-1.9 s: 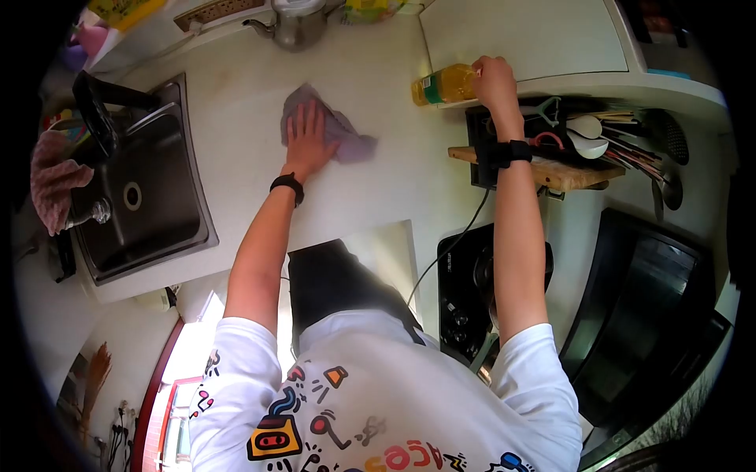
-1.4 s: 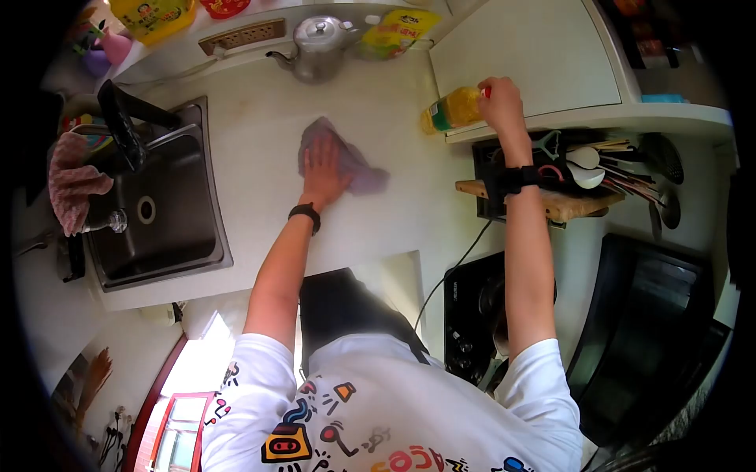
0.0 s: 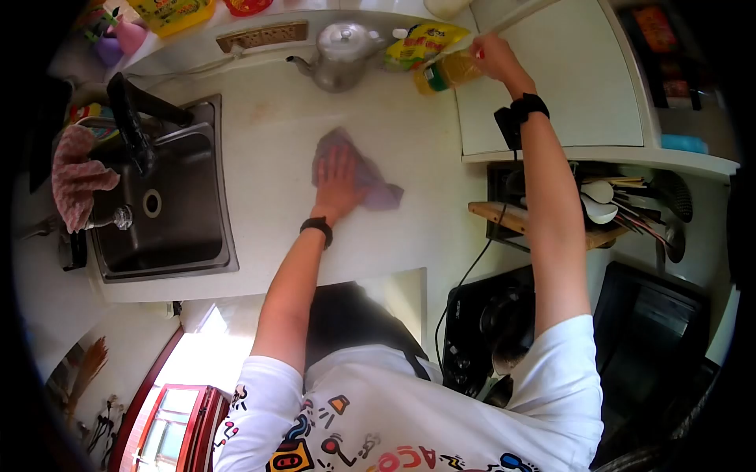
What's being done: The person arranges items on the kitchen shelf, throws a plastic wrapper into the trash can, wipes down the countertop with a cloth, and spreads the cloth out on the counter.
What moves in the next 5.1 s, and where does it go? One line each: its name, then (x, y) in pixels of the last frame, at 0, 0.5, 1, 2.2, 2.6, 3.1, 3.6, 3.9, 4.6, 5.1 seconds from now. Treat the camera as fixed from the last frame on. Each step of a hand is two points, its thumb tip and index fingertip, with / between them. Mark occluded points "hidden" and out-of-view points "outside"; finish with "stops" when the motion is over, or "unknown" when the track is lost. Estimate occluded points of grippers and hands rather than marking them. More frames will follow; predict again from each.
cooking oil bottle with red cap: (449, 71) (476, 99) (462, 55) (388, 68) (415, 74) (325, 104) (321, 93) (326, 94) (456, 72) (462, 65)
purple-gray cleaning cloth: hidden hidden (352, 174) (353, 174) (352, 175) (307, 217) (305, 223) (306, 221) stops
right hand: (475, 59)/(474, 52) (505, 79)/(502, 72) (481, 40)/(479, 33) (402, 50)/(402, 44) (440, 57)/(434, 42) (326, 96)/(317, 89) (312, 83)/(310, 75) (324, 86)/(319, 76) (483, 52)/(483, 50) (495, 47)/(503, 37)

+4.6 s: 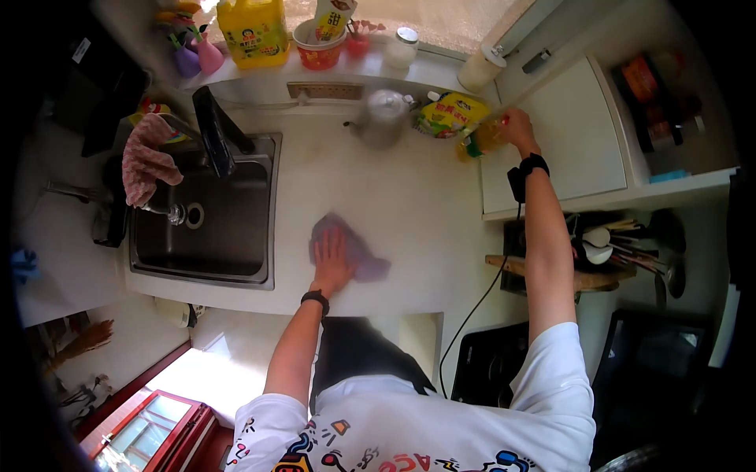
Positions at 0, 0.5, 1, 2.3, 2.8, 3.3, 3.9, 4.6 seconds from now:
purple-gray cleaning cloth: (345, 250) (344, 252) (341, 250) (326, 299) (397, 263) (400, 219) (395, 262) (369, 309)
left hand: (356, 264)/(341, 235) (356, 264)/(341, 236) (345, 261)/(342, 237) (326, 312)/(321, 294) (395, 274)/(392, 250) (400, 228)/(393, 205) (396, 273)/(390, 252) (354, 315)/(351, 304)
right hand: (502, 123)/(502, 120) (511, 118)/(518, 109) (345, 258)/(343, 245) (331, 316)/(331, 298) (405, 272)/(407, 253) (406, 222)/(407, 203) (401, 264)/(402, 245) (395, 309)/(400, 298)

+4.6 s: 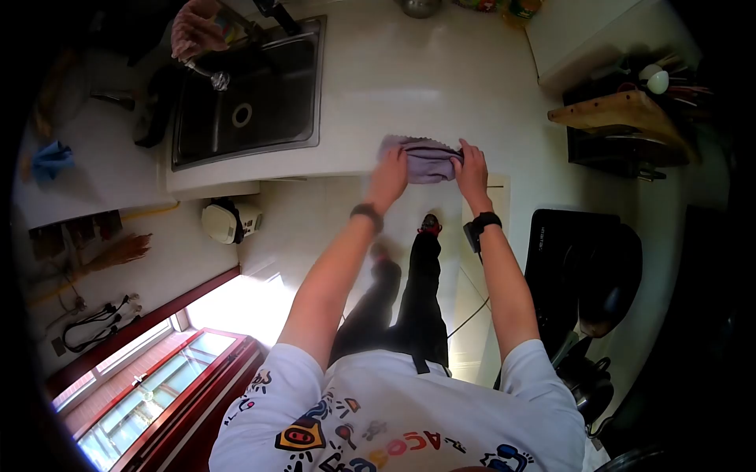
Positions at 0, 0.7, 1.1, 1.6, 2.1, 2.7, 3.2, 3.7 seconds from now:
purple-gray cleaning cloth: (424, 159) (430, 162) (460, 150) (447, 132) (440, 128) (441, 95) (437, 108) (450, 65)
left hand: (407, 166)/(403, 154) (401, 151)/(401, 148) (413, 171)/(411, 162) (416, 120)/(413, 100) (410, 144)/(410, 123) (411, 96)/(420, 75) (399, 120)/(398, 112) (360, 74)/(365, 75)
right hand: (454, 159)/(459, 145) (456, 159)/(458, 157) (490, 160)/(490, 159) (475, 120)/(483, 103) (467, 143)/(472, 122) (461, 92)/(472, 75) (473, 114)/(472, 107) (503, 35)/(499, 32)

